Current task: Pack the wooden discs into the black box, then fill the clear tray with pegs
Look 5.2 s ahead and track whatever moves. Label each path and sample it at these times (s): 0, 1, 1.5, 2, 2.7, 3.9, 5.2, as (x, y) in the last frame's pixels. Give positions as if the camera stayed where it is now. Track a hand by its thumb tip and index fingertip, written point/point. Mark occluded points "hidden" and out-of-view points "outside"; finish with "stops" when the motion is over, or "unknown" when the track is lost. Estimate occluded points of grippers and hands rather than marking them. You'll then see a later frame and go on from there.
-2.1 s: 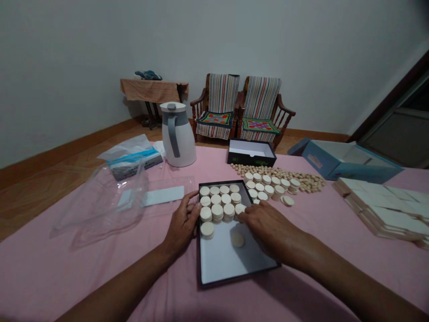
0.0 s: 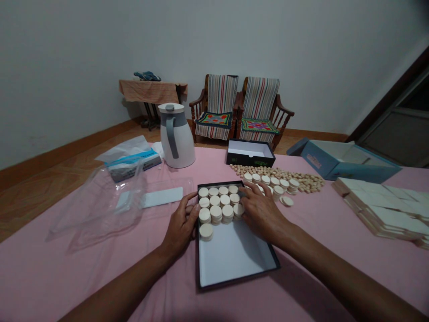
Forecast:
short stack of wooden discs: (286, 201) (287, 198) (259, 205) (201, 227) stops
stack of wooden discs: (257, 206) (257, 206) (257, 206) (257, 206) (257, 206) (257, 206) (264, 213)
left hand: (200, 206)/(199, 195) (202, 205)/(200, 194) (200, 206)/(199, 195) (199, 207)/(199, 195) (200, 207)/(199, 195) (197, 209)/(193, 183) (197, 208)/(197, 190)
right hand: (245, 212)/(242, 207) (286, 201)/(282, 202) (262, 211)/(259, 207) (213, 234)/(201, 226) (226, 243)/(221, 247) (273, 210)/(268, 206) (263, 215)/(265, 221)

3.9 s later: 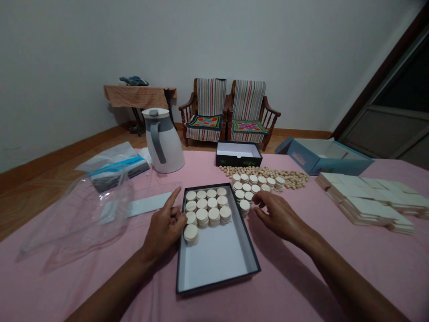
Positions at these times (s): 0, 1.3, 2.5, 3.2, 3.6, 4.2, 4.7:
stack of wooden discs: (244, 207) (252, 212) (250, 209) (226, 226) (212, 236) (203, 230) (202, 229)
left hand: (185, 214)/(181, 188) (185, 213)/(185, 195) stops
right hand: (260, 208)/(255, 205) (251, 214)/(254, 220) (252, 218)/(245, 211) (222, 249)/(202, 229) (238, 256)/(230, 260) (227, 249)/(219, 249) (223, 261)/(208, 255)

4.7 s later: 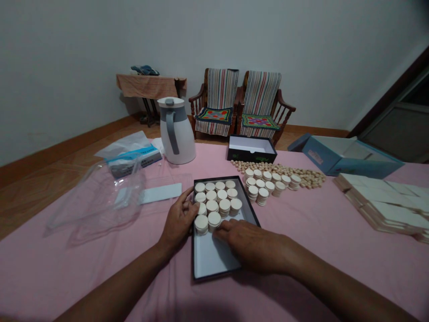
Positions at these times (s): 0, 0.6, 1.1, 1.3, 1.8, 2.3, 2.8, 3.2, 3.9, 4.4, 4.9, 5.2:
stack of wooden discs: (263, 195) (263, 195) (263, 195) (264, 194) (265, 194) (263, 194) (267, 206) hidden hidden (234, 225) (227, 219) (226, 218)
right hand: (235, 254)/(219, 246) (232, 240)/(222, 236) (271, 197)/(266, 195) (270, 201)/(270, 196) (260, 200)/(268, 192) (264, 200)/(266, 193) (267, 212)/(267, 196) (266, 207)/(262, 208) (241, 244)/(224, 225) (249, 237)/(234, 225) (245, 246)/(242, 247) (241, 244)/(235, 244)

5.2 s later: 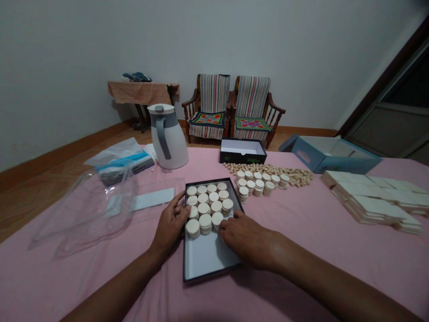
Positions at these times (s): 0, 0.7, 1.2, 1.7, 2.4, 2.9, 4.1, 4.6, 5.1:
shallow black box with white interior: (217, 228) (215, 228) (242, 252) (315, 254) (318, 247) (317, 249) (317, 244) stops
stack of wooden discs: (217, 220) (325, 238) stops
left hand: (193, 206)/(187, 192) (193, 216)/(194, 194) (209, 230)/(208, 196) (277, 235)/(273, 203) (296, 232)/(271, 199) (288, 236)/(271, 199) (266, 209)/(257, 198) (266, 207)/(260, 202) (267, 209)/(261, 203)
right hand: (231, 245)/(226, 245) (242, 216)/(245, 220) (280, 234)/(283, 252) (347, 246)/(359, 268) (343, 237)/(347, 252) (344, 241)/(343, 255) (286, 181)/(280, 172) (282, 185)/(280, 179) (279, 188)/(276, 180)

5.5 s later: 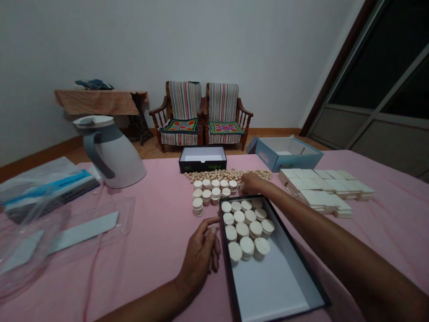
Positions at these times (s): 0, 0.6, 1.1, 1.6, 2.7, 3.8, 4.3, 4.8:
shallow black box with white interior: (263, 254) (263, 254) (263, 254) (266, 240) stops
stack of wooden discs: (241, 186) (276, 235) (281, 249) (281, 237) (282, 240) (285, 231) (284, 230) (278, 231)
left hand: (216, 227)/(219, 220) (223, 234)/(223, 221) outside/(245, 318) (266, 306)/(254, 305) (265, 304)/(255, 304) (247, 306)/(256, 285) stops
right hand: (245, 191)/(243, 185) (284, 235)/(275, 228) (283, 249)/(274, 240) (283, 237)/(275, 230) (286, 238)/(274, 233) (291, 255)/(277, 251) (286, 252)/(271, 253) (278, 227)/(271, 209)

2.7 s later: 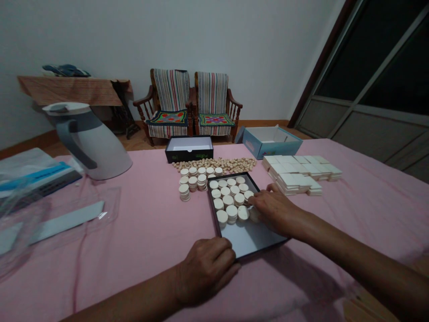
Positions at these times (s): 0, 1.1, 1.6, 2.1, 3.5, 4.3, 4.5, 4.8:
stack of wooden discs: (255, 214) (257, 206) (256, 204) (253, 207) (251, 209) (252, 207) stops
left hand: (238, 265)/(230, 266) (223, 268)/(231, 251) (223, 268)/(231, 251) (222, 268)/(231, 250) (217, 237)/(213, 207) (223, 255)/(213, 209) (224, 256)/(214, 210) (224, 259)/(216, 213)
right hand: (261, 214)/(252, 210) (263, 226)/(253, 225) (259, 224)/(248, 226) (255, 205)/(251, 191) (262, 175)/(254, 175) unknown

